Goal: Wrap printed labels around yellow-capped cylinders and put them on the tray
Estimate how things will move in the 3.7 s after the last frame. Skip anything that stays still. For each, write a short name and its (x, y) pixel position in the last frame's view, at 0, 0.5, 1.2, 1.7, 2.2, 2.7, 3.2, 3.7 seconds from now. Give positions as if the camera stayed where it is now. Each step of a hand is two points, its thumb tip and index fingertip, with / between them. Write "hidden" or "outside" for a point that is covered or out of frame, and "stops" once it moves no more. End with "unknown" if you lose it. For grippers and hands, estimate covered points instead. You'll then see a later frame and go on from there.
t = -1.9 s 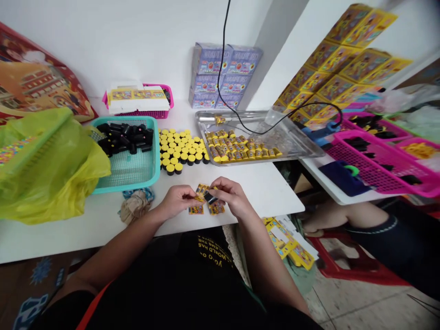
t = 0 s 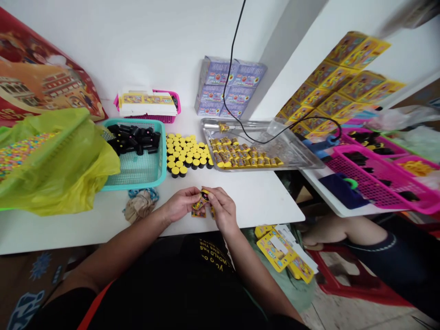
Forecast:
right hand: (208, 194)/(201, 188) (206, 199)/(206, 194) (206, 196)/(208, 191) (206, 195)/(210, 191) (205, 195)/(209, 190) (209, 192)/(212, 189) (211, 191)/(209, 190) (202, 206)/(205, 189)

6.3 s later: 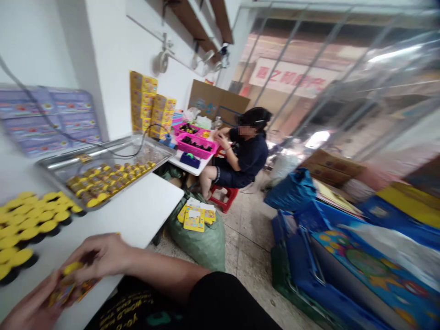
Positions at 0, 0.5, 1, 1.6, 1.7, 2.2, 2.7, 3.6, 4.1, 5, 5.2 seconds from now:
black cylinder with yellow cap: (71, 273) (70, 272) (66, 274) (63, 276) (63, 276) (61, 274) (63, 274) (58, 278) (59, 275) (54, 284) (54, 281)
yellow printed label sleeve: (65, 284) (66, 281) (60, 277) (59, 273) (59, 272) (60, 271) (61, 270) (56, 274) (56, 270) (51, 279) (52, 278)
right hand: (68, 287)/(70, 267) (71, 282)/(67, 268) (62, 286)/(61, 266) (67, 279)/(59, 269) (68, 278)/(58, 272) (67, 279)/(57, 270) (68, 277)/(61, 273) (69, 278)/(53, 275) (67, 277)/(60, 269) (60, 287)/(55, 286) (65, 279)/(57, 279)

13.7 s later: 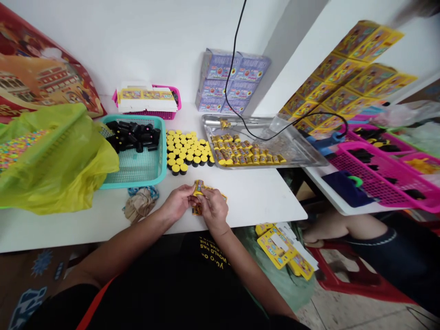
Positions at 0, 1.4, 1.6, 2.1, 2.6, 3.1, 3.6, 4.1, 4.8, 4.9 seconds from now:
black cylinder with yellow cap: (198, 190) (196, 193) (197, 193) (228, 179) (243, 165) hidden hidden hidden hidden hidden
yellow printed label sleeve: (198, 188) (195, 190) (196, 191) (227, 178) (243, 164) hidden hidden hidden hidden hidden
crumpled beige and blue rag: (140, 204) (140, 204) (140, 204) (140, 204) (140, 204) (137, 203) (153, 207) (153, 202) (152, 197) (152, 197)
left hand: (197, 186)/(195, 190) (199, 187)/(195, 192) (199, 188)/(194, 192) (198, 184)/(195, 190) (200, 188)/(192, 193) (159, 203)/(152, 196) (149, 211)/(155, 210) unknown
right hand: (201, 197)/(199, 190) (199, 197)/(197, 191) (196, 199)/(197, 191) (227, 181)/(228, 177) (238, 162)/(240, 164) (235, 194)/(234, 197) (153, 202)/(152, 203) (210, 189)/(210, 189) (212, 194)/(212, 192) (204, 195)/(205, 192)

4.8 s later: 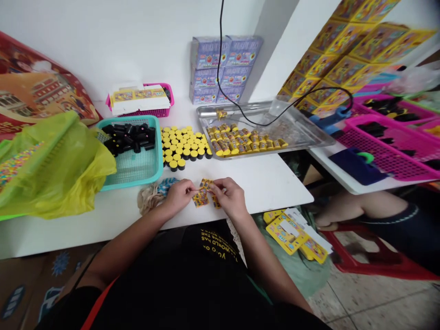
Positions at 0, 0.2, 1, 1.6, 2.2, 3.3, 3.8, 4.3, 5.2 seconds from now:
yellow printed label sleeve: (204, 188) (201, 189) (185, 183) (191, 185) (190, 184) (190, 190) (189, 191) (193, 190) (193, 191)
black cylinder with yellow cap: (181, 164) (181, 164) (184, 164) (196, 180) (194, 181) (194, 188) stops
left hand: (196, 191)/(194, 194) (199, 191)/(196, 191) (190, 180)/(185, 185) (196, 189)/(192, 188) (196, 188)/(192, 186) (198, 194)/(188, 192) (199, 195)/(188, 193) (194, 189)/(193, 189) (192, 186)/(193, 189)
right hand: (210, 185)/(210, 184) (202, 188)/(203, 184) (181, 170)/(183, 161) (194, 175)/(198, 176) (189, 178)/(198, 178) (192, 184)/(196, 186) (192, 185)/(196, 186) (195, 190)/(194, 180) (196, 188)/(196, 180)

